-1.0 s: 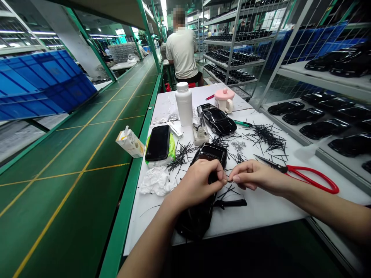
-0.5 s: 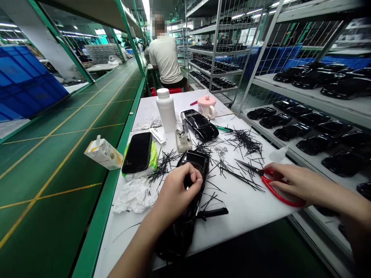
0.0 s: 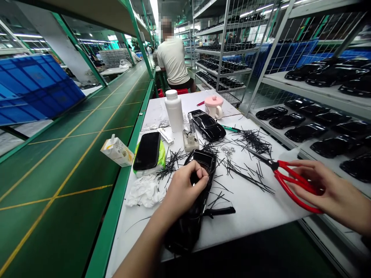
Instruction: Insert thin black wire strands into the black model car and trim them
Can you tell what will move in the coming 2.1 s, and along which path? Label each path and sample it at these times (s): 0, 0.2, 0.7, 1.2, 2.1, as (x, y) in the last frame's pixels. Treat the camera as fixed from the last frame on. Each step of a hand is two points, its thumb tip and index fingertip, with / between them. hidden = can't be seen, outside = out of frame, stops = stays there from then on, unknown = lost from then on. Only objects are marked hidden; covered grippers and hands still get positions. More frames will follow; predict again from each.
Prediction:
red-handled scissors: (282, 171) (267, 190) (250, 196) (250, 197) (274, 171)
right hand: (288, 186)/(287, 167) (270, 202)/(265, 181) (253, 204)/(247, 189) (252, 204)/(246, 189) (293, 152)/(304, 147)

